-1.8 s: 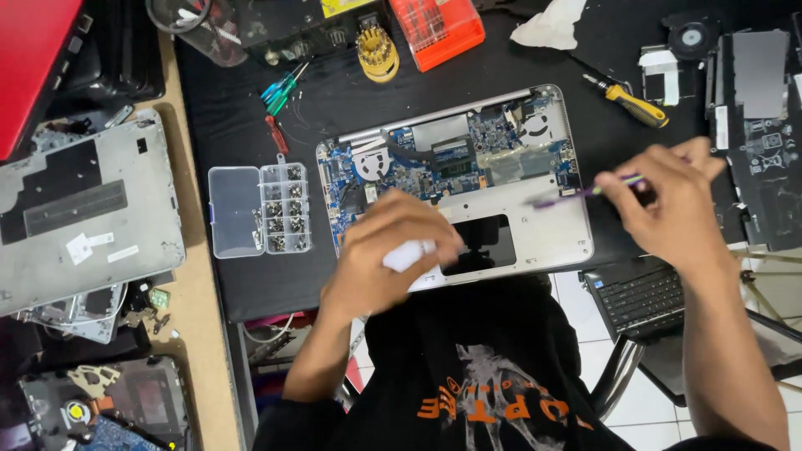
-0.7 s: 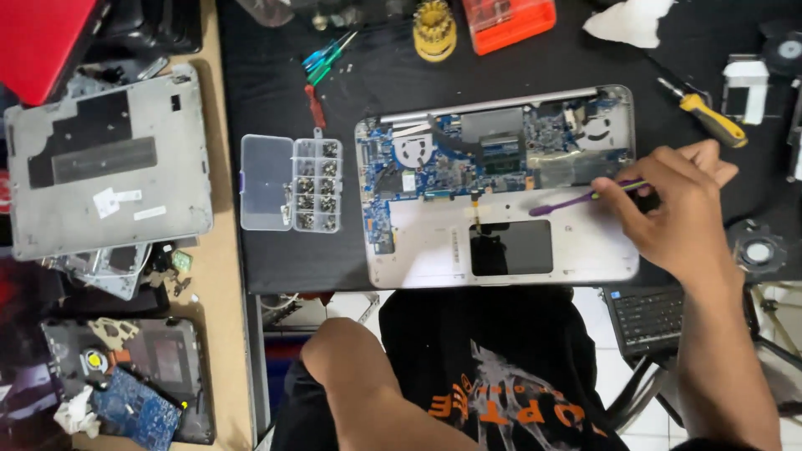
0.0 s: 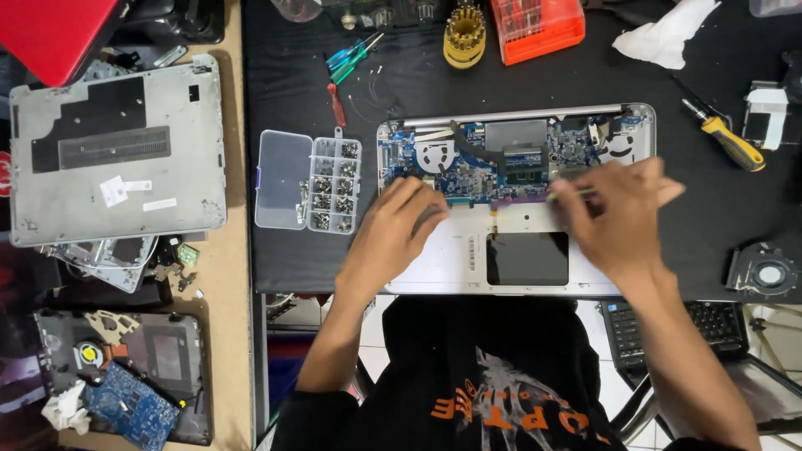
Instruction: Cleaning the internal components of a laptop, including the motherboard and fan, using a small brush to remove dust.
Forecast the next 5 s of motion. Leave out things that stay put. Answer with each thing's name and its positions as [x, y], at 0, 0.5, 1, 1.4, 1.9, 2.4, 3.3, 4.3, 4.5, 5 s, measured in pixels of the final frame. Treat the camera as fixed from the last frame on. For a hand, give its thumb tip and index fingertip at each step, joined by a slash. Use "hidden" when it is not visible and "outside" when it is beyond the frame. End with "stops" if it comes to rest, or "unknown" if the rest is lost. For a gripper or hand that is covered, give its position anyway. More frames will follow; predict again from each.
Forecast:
purple toothbrush: [544, 198] [536, 201] [492, 222] [484, 238] [449, 235] [440, 232] [457, 253] [533, 269] [540, 251] [521, 272]
left hand: [446, 212]/[442, 211] [426, 195]/[429, 193] [408, 186]/[411, 183] [406, 184]/[409, 181] [369, 184]/[384, 176] [355, 187]/[375, 177] [378, 187]/[401, 182] [409, 200]/[429, 197] [417, 201]/[437, 200] [464, 249]/[479, 233]
right hand: [552, 189]/[572, 197] [540, 189]/[563, 196] [482, 215]/[491, 217] [476, 233]/[495, 237] [445, 228]/[457, 237] [439, 223]/[456, 223] [461, 249]/[471, 244] [531, 269]/[532, 267] [545, 244]/[559, 245] [526, 263]/[539, 261]

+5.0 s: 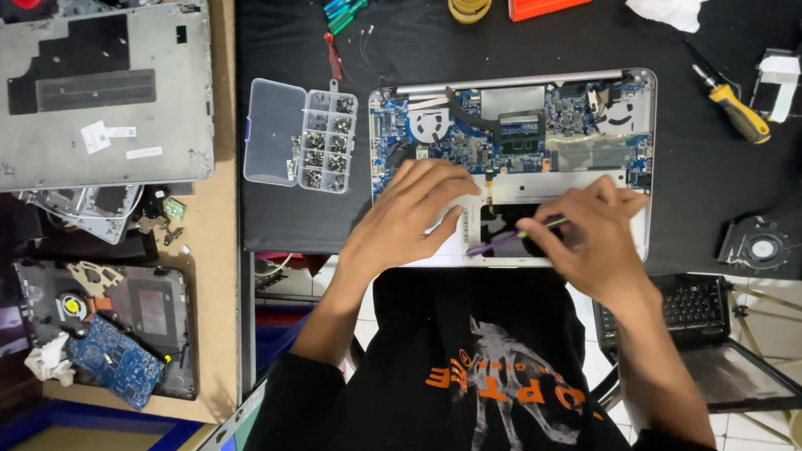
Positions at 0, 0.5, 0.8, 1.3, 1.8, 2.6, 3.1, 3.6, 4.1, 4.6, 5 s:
purple toothbrush: [518, 234] [541, 260] [646, 269] [665, 259] [681, 258] [681, 255] [593, 231] [679, 227] [719, 175] [671, 116] [697, 82]
left hand: [461, 206]/[478, 189] [473, 222]/[506, 209] [488, 227]/[521, 220] [501, 231]/[536, 224] [514, 231]/[545, 229] [551, 258]/[559, 236] [506, 186]/[528, 175] [491, 186]/[523, 174] [507, 177]/[530, 171] [538, 128]/[624, 98] [568, 91]/[596, 74]
right hand: [523, 224]/[536, 223] [547, 254]/[557, 249] [655, 264]/[669, 264] [677, 254]/[691, 254] [701, 249]/[707, 259] [723, 250]/[751, 274] [624, 243]/[616, 242] [712, 230]/[709, 248] [763, 170]/[761, 193] [684, 103]/[691, 105] [722, 66]/[741, 73]

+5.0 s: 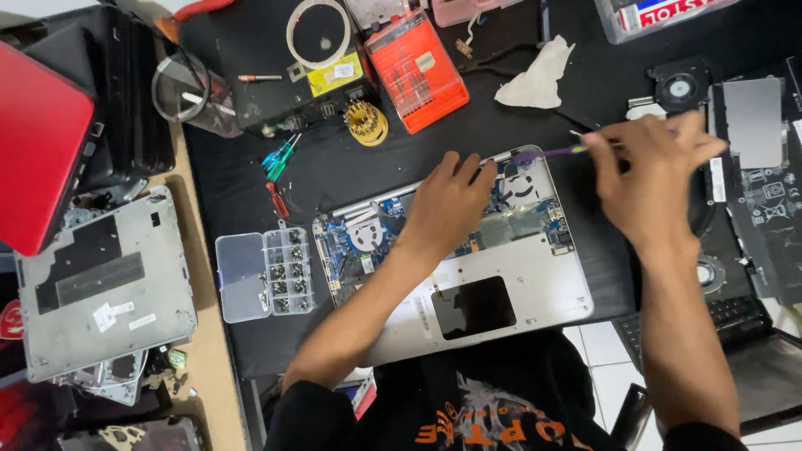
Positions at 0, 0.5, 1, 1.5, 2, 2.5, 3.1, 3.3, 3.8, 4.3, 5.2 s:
purple toothbrush: [571, 150] [574, 181] [587, 151] [571, 109] [562, 164] [557, 179] [557, 177] [551, 184] [602, 147] [574, 170] [576, 153]
left hand: [471, 180]/[486, 164] [470, 196]/[506, 183] [478, 186]/[494, 176] [476, 182]/[488, 169] [478, 179]/[490, 167] [478, 178]/[488, 169] [473, 177]/[490, 160] stops
right hand: [585, 135]/[603, 136] [587, 161]/[594, 162] [592, 133]/[604, 132] [576, 77]/[602, 80] [571, 150]/[578, 147] [575, 168]/[580, 175] [567, 166]/[574, 169] [559, 173]/[564, 178] [623, 131]/[628, 135] [583, 161]/[586, 161] [577, 134]/[597, 126]

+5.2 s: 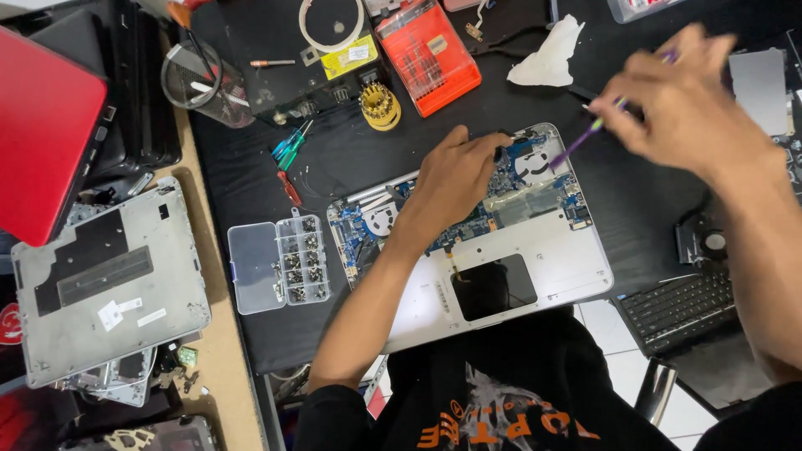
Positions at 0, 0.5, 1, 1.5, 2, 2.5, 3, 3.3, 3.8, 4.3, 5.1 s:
purple toothbrush: [594, 128] [574, 185] [587, 192] [577, 190] [575, 197] [571, 184] [595, 175] [598, 154] [590, 113] [576, 102] [576, 101]
right hand: [596, 108]/[613, 100] [599, 202]/[596, 191] [610, 216]/[617, 211] [596, 220]/[596, 215] [585, 219]/[596, 230] [578, 206]/[590, 221] [623, 180]/[625, 193] [631, 149]/[637, 152] [613, 93]/[609, 92] [608, 73]/[576, 77] [613, 65]/[581, 66]

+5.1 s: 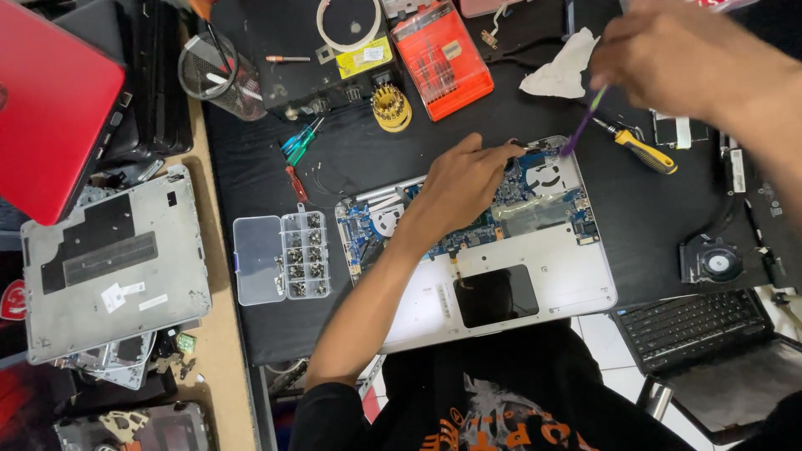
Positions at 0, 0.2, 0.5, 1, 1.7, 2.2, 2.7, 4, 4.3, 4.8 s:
purple toothbrush: [589, 113] [593, 110] [596, 110] [590, 147] [606, 101] [606, 144] [552, 174] [400, 195] [394, 192] [394, 186]
left hand: [501, 167]/[520, 146] [501, 168]/[521, 148] [501, 168]/[520, 148] [499, 167]/[521, 147] [503, 167]/[526, 146] [503, 168]/[524, 148] [456, 150]/[479, 142] [364, 183]/[378, 184] stops
right hand: [628, 79]/[595, 78] [630, 80]/[608, 75] [650, 86]/[616, 78] [607, 119]/[598, 119] [664, 88]/[629, 79] [647, 121]/[620, 127] [571, 168]/[583, 160] [394, 200]/[414, 181] [386, 196]/[408, 175] [393, 179]/[412, 162]

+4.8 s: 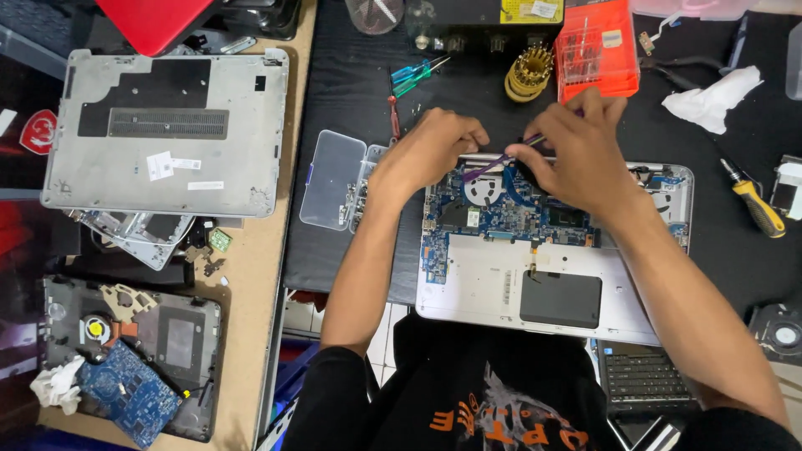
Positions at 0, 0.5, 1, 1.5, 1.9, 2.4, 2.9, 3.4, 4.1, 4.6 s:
purple toothbrush: [504, 158] [511, 167] [558, 148] [535, 191] [558, 161] [632, 158] [567, 236] [574, 241] [575, 242] [591, 214]
left hand: [474, 146]/[485, 151] [475, 147]/[488, 141] [474, 145]/[489, 145] [474, 148]/[490, 144] [474, 147]/[490, 143] [493, 146]/[503, 137] [566, 165]/[587, 134] [577, 155]/[607, 137] [570, 174]/[580, 173] [567, 182]/[568, 173]
right hand: [508, 150]/[534, 139] [513, 163]/[545, 171] [559, 134]/[595, 148] [539, 186]/[562, 189] [561, 160]/[583, 168] [638, 166]/[647, 170] [583, 228]/[582, 218] [589, 229]/[585, 222] [586, 229]/[582, 222] [595, 218]/[609, 192]

